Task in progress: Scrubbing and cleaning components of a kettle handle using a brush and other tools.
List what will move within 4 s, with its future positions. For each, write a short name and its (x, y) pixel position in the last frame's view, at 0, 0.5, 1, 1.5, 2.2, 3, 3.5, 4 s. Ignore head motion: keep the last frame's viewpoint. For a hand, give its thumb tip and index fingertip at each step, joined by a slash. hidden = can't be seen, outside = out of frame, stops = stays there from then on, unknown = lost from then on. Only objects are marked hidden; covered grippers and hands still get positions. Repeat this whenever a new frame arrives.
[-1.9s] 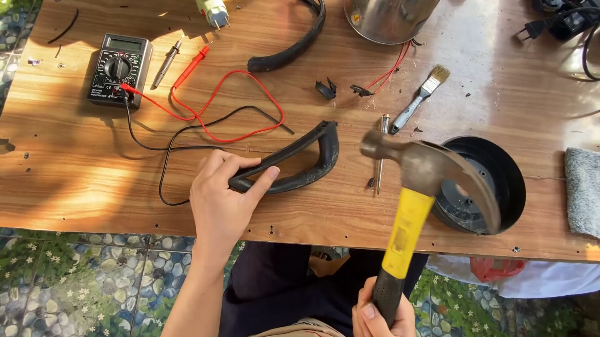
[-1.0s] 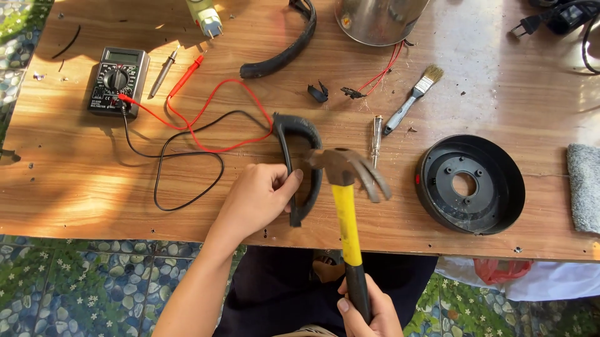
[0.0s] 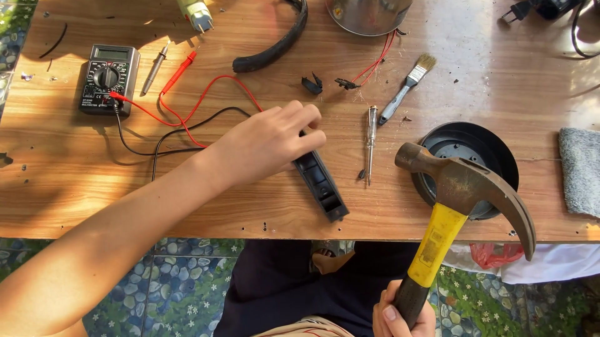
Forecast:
claw hammer with yellow and black handle: (442, 231) (444, 241) (407, 207) (359, 193) (389, 188) (472, 197) (352, 193) (545, 275)
black ribbed plastic kettle handle: (317, 176) (308, 162) (308, 166) (291, 153) (286, 152) stops
left hand: (288, 145)/(309, 141) (293, 188)/(295, 121) (307, 179)/(290, 153) (291, 165)/(281, 152) (287, 162)/(271, 155) (287, 164)/(272, 157) (284, 166)/(267, 159) (284, 167)/(265, 158)
right hand: (383, 303)/(386, 301) (383, 311)/(389, 305) (368, 285)/(366, 285) (353, 278)/(352, 284) (375, 277)/(371, 276) (401, 314)/(401, 295) (351, 277)/(347, 278) (466, 319)/(453, 284)

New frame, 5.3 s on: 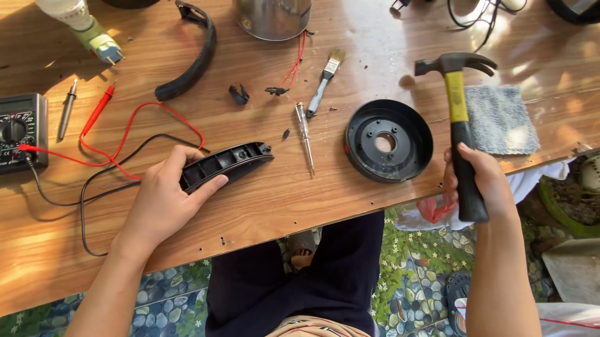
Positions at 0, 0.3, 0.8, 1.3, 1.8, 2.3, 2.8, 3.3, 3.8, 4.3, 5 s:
claw hammer with yellow and black handle: (459, 117) (452, 99) (444, 99) stops
black ribbed plastic kettle handle: (225, 164) (228, 163) (231, 159) (231, 159) (237, 156) (219, 162) (205, 167) (228, 166) (235, 162) stops
small paintbrush with gray handle: (325, 82) (325, 82) (325, 82) (326, 63) (336, 122) (317, 116) (321, 130) (313, 130) (281, 133) (310, 129) (333, 130)
left hand: (222, 179)/(202, 163) (223, 178)/(204, 161) (223, 175)/(207, 153) (206, 188)/(186, 155) (199, 180)/(188, 155) unknown
right hand: (460, 145)/(446, 160) (454, 118)/(449, 135) (385, 135)/(387, 134) (321, 73)/(341, 84) (337, 137)/(339, 134) (315, 150)/(321, 141) (303, 123)/(305, 123) (290, 125)/(289, 125) (295, 118)/(295, 123) (340, 100)/(338, 116) (343, 112)/(340, 123)

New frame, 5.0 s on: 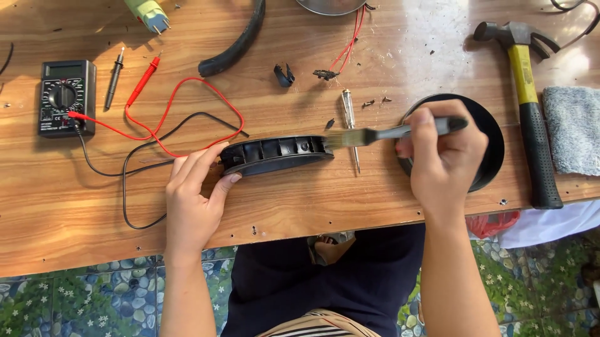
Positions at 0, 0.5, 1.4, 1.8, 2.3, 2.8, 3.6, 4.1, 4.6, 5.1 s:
black ribbed plastic kettle handle: (276, 155) (242, 167) (286, 153) (282, 151) (282, 151) (285, 147) (280, 140) (287, 149) stops
small paintbrush with gray handle: (392, 133) (236, 154) (323, 185) (308, 188) (298, 190) (343, 178) (301, 196) (317, 179) (345, 167) (359, 170)
left hand: (236, 172)/(225, 145) (243, 177)/(209, 141) (256, 184)/(241, 157) (282, 278)/(276, 247) (302, 323)/(309, 313) (265, 174)/(250, 133) (251, 169)/(238, 138) (247, 169)/(242, 135) (251, 169)/(244, 137) (250, 172)/(245, 142)
right hand: (408, 114)/(401, 126) (249, 129)/(255, 131) (354, 177)/(345, 179) (331, 205)/(326, 198) (336, 211)/(326, 190) (360, 185)/(345, 183) (342, 193)/(327, 193) (350, 185)/(336, 183) (356, 185)/(343, 180) (357, 194)/(348, 186)

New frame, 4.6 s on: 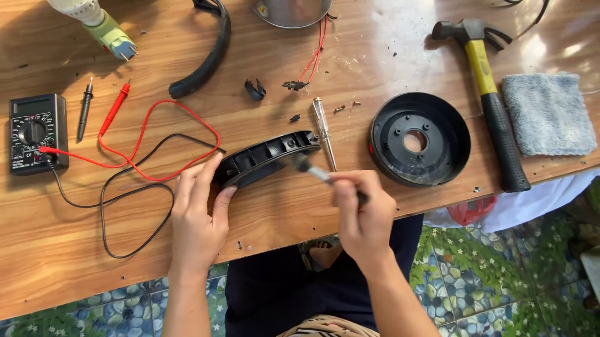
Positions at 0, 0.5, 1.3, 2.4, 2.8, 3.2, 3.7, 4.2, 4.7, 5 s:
small paintbrush with gray handle: (321, 174) (335, 175) (274, 194) (300, 180) (321, 175) (288, 196) (307, 184) (322, 175) (320, 171) (271, 215)
right hand: (333, 190)/(321, 187) (337, 198)/(327, 192) (311, 199)/(301, 194) (313, 201)/(301, 190) (320, 201)/(311, 194) (321, 212)/(315, 199) (324, 211)/(323, 198) (325, 212)/(324, 198) (320, 220)/(307, 219) (298, 235)/(298, 224)

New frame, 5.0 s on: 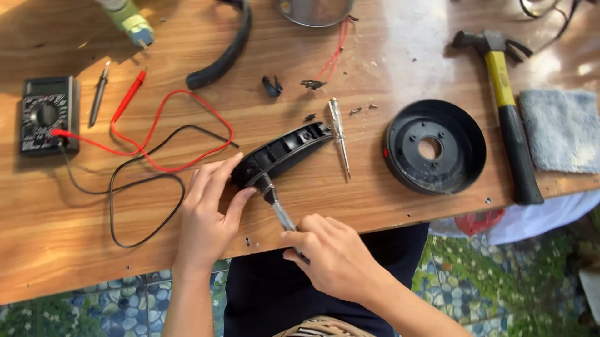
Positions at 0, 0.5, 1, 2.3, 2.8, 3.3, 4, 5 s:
small paintbrush with gray handle: (280, 213) (313, 189) (325, 170) (299, 199) (285, 213) (325, 171) (317, 178) (280, 226)
right hand: (306, 234)/(307, 222) (325, 215)/(327, 202) (310, 228)/(321, 220) (300, 235)/(305, 221) (320, 231)/(323, 227) (315, 226)/(315, 228) (295, 239)/(299, 219) (294, 254)/(297, 236)

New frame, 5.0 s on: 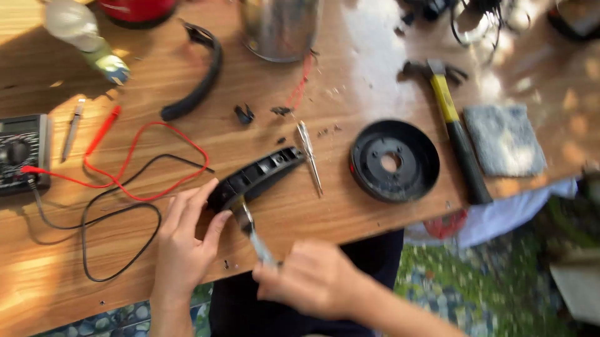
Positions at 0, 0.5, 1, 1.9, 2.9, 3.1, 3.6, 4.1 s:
small paintbrush with gray handle: (256, 242) (269, 232) (276, 227) (267, 197) (265, 203) (263, 209) (281, 198) (281, 204)
right hand: (271, 267)/(272, 250) (286, 245)/(288, 227) (298, 233)/(297, 225) (279, 224)/(284, 224) (299, 220)/(302, 219) (299, 226)/(305, 225) (306, 226)/(310, 229) (319, 221)/(321, 211)

